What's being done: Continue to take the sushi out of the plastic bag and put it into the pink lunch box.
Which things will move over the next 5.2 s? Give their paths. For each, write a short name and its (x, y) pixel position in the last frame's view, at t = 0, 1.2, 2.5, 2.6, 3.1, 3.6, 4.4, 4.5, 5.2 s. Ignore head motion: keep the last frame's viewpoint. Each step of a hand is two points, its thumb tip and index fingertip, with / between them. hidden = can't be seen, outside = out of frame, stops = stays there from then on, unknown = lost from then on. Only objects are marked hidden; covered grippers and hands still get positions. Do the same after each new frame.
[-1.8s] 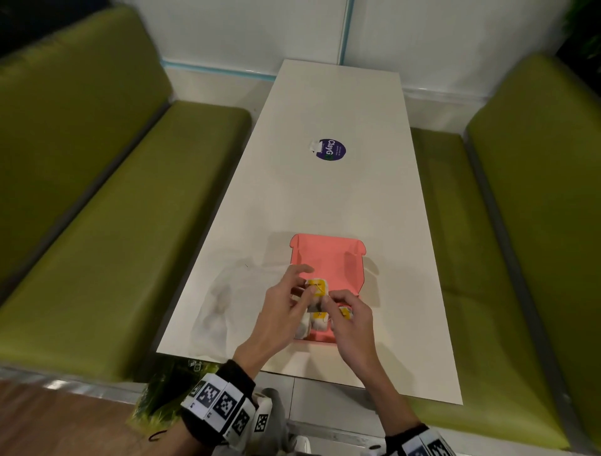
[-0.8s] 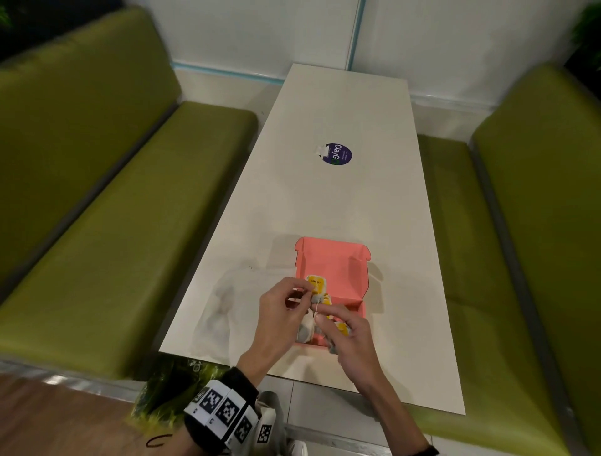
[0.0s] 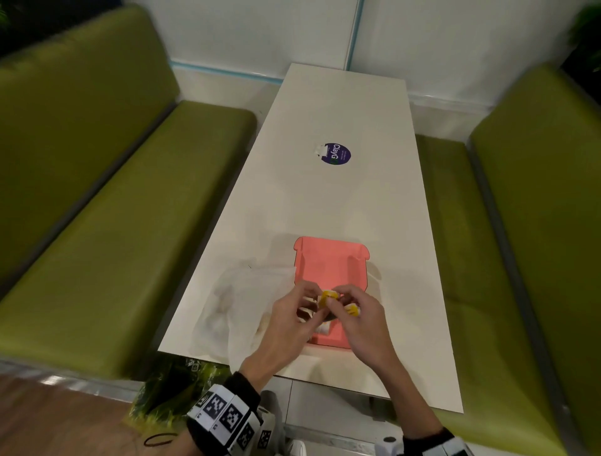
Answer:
white sushi piece with yellow top: (328, 298) (321, 316) hidden hidden hidden hidden hidden hidden hidden
white sushi piece with yellow top: hidden hidden (335, 312) (329, 309) (330, 297) (330, 298) (331, 302) (331, 303) (335, 300)
left hand: (328, 308)/(323, 297) (332, 352)/(333, 337) (335, 306)/(334, 306) (329, 301)/(330, 300) (328, 295)/(327, 289) (326, 298)/(322, 297) stops
right hand: (330, 298)/(328, 293) (344, 298)/(342, 302) (349, 292)/(329, 304) (348, 297)/(332, 310) (333, 302)/(336, 309) (339, 303)/(340, 312) (342, 296)/(338, 301) (347, 295)/(343, 301) (335, 305)/(338, 314)

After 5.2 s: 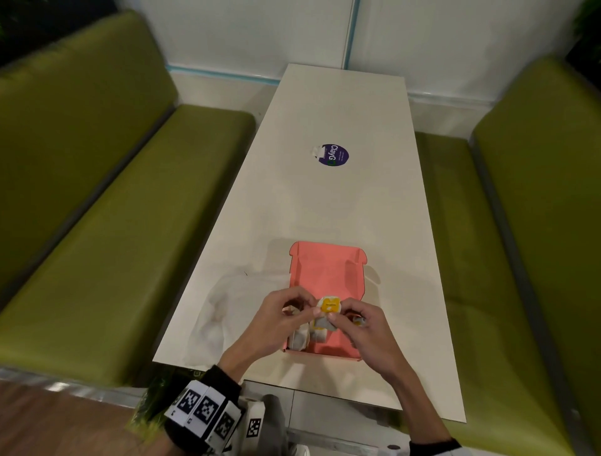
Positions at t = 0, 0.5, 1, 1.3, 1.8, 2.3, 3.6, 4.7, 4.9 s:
white sushi piece with yellow top: (330, 308) (328, 311) (327, 316) (324, 312) (327, 299) (320, 303) (320, 332) hidden hidden
left hand: (320, 310)/(317, 311) (323, 307)/(324, 306) (315, 312)/(312, 311) (311, 315)/(313, 314) (316, 326)/(313, 321) (303, 301)/(302, 293) (316, 351)/(320, 337) (336, 340)/(333, 330) (340, 337)/(338, 322)
right hand: (330, 314)/(332, 323) (327, 317)/(324, 319) (328, 320)/(325, 320) (328, 315)/(328, 325) (329, 303)/(327, 313) (325, 306)/(318, 309) (326, 340)/(326, 351) (363, 296)/(343, 304) (349, 296)/(337, 299)

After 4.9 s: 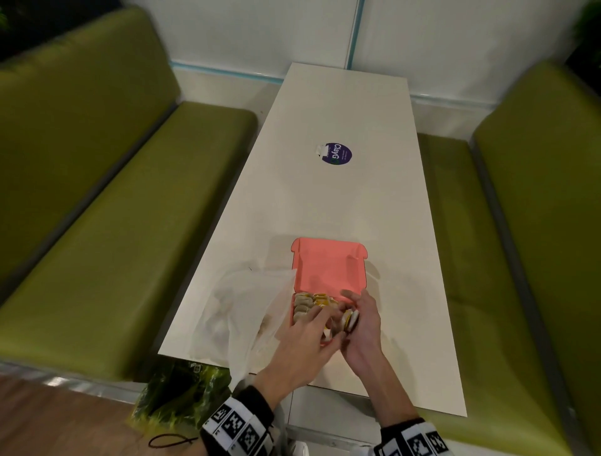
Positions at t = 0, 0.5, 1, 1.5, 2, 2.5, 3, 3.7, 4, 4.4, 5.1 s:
white sushi piece with yellow top: (347, 321) (323, 312) (318, 309) (316, 307) (308, 301) (301, 296) (302, 294) (304, 287) (305, 288) (313, 307) (325, 316)
white sushi piece with yellow top: hidden (348, 321) (351, 341) (343, 321) (342, 332) (326, 335) (331, 335) (329, 345) hidden hidden hidden
left hand: (346, 330)/(344, 316) (317, 316)/(316, 313) (313, 313)/(316, 310) (313, 311)/(314, 309) (302, 303)/(306, 301) (294, 298)/(299, 293) (298, 301)/(300, 290) (299, 292)/(299, 286) (304, 295)/(302, 288) (318, 316)/(311, 287) (316, 319)/(324, 307)
right hand: (354, 291)/(342, 294) (349, 312)/(342, 302) (345, 327)/(340, 323) (321, 312)/(315, 304) (316, 327)/(314, 329) (306, 330)/(297, 321) (310, 327)/(302, 312) (304, 335)/(299, 309) (326, 315)/(317, 305) (317, 302)/(316, 305) (333, 320)/(335, 325)

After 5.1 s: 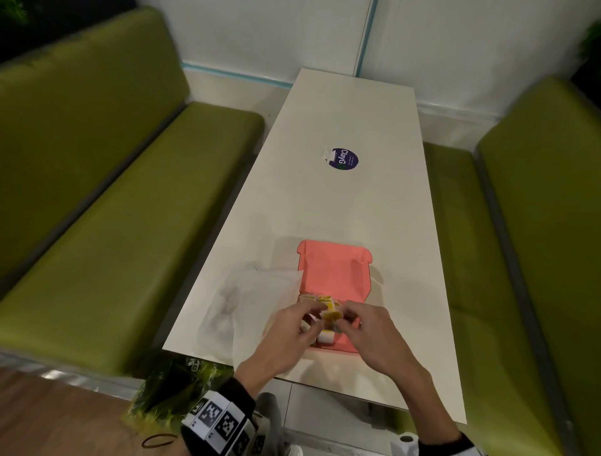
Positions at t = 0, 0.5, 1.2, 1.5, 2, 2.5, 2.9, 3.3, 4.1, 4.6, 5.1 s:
white sushi piece with yellow top: hidden hidden hidden (350, 334) (332, 312) (331, 307) (326, 306) (322, 304) (326, 316) (325, 310) (322, 297)
left hand: (321, 320)/(330, 309) (323, 345)/(322, 333) (324, 350)/(326, 336) (331, 336)/(329, 326) (330, 312)/(331, 312) (317, 306)/(317, 297) (331, 312)/(329, 303) (322, 304)/(323, 306) (323, 311)/(328, 307) (320, 305)/(318, 299) (312, 295)/(319, 295)
right hand: (338, 322)/(340, 327) (330, 339)/(332, 346) (325, 334)/(328, 338) (349, 302)/(330, 308) (345, 315)/(337, 303) (336, 316)/(340, 310) (336, 311)/(334, 303) (337, 307)/(335, 302) (344, 311)/(344, 300) (332, 311)/(330, 311) (333, 323)/(332, 312)

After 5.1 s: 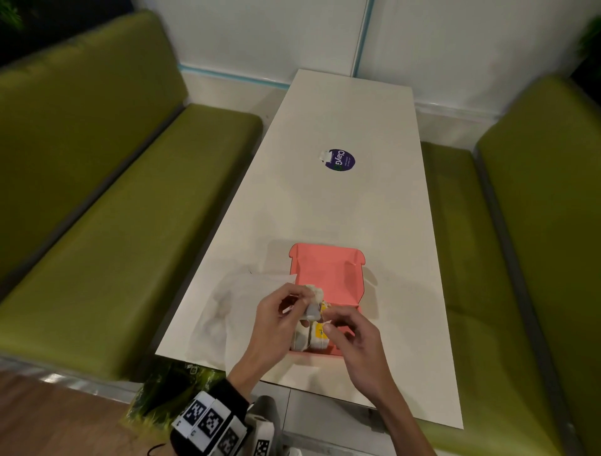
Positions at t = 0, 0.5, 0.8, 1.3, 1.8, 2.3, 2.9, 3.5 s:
white sushi piece with yellow top: (314, 302) (313, 298) (315, 301) (316, 295) (320, 301) (321, 312) (322, 336) (318, 332)
left hand: (304, 300)/(311, 299) (304, 301)/(313, 296) (307, 307)/(316, 299) (312, 300)/(314, 294) (315, 299)/(311, 297) (318, 305)/(319, 310) (297, 312)/(299, 309) (280, 327)/(275, 314)
right hand: (325, 328)/(323, 317) (317, 339)/(309, 329) (321, 343)/(311, 328) (339, 326)/(326, 316) (326, 307)/(328, 307) (325, 329)/(327, 318) (325, 338)/(326, 339) (321, 339)/(320, 339)

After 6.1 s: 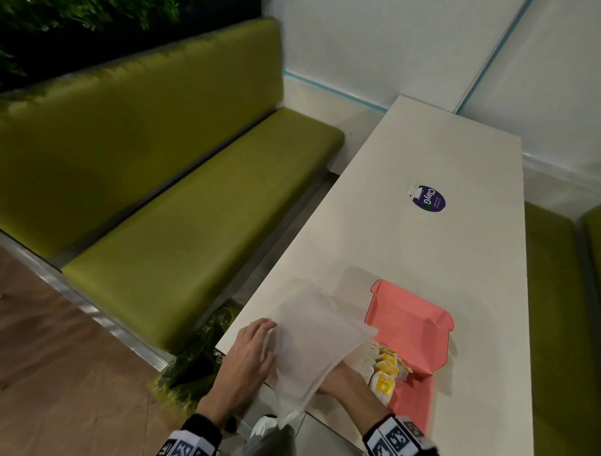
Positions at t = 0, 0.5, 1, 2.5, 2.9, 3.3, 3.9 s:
handful of white and yellow sushi pieces: hidden hidden hidden (333, 325) (329, 335) (340, 337) (390, 342)
translucent plastic bag: hidden (313, 343) (318, 333) (311, 330) (306, 328) (307, 328) (324, 338)

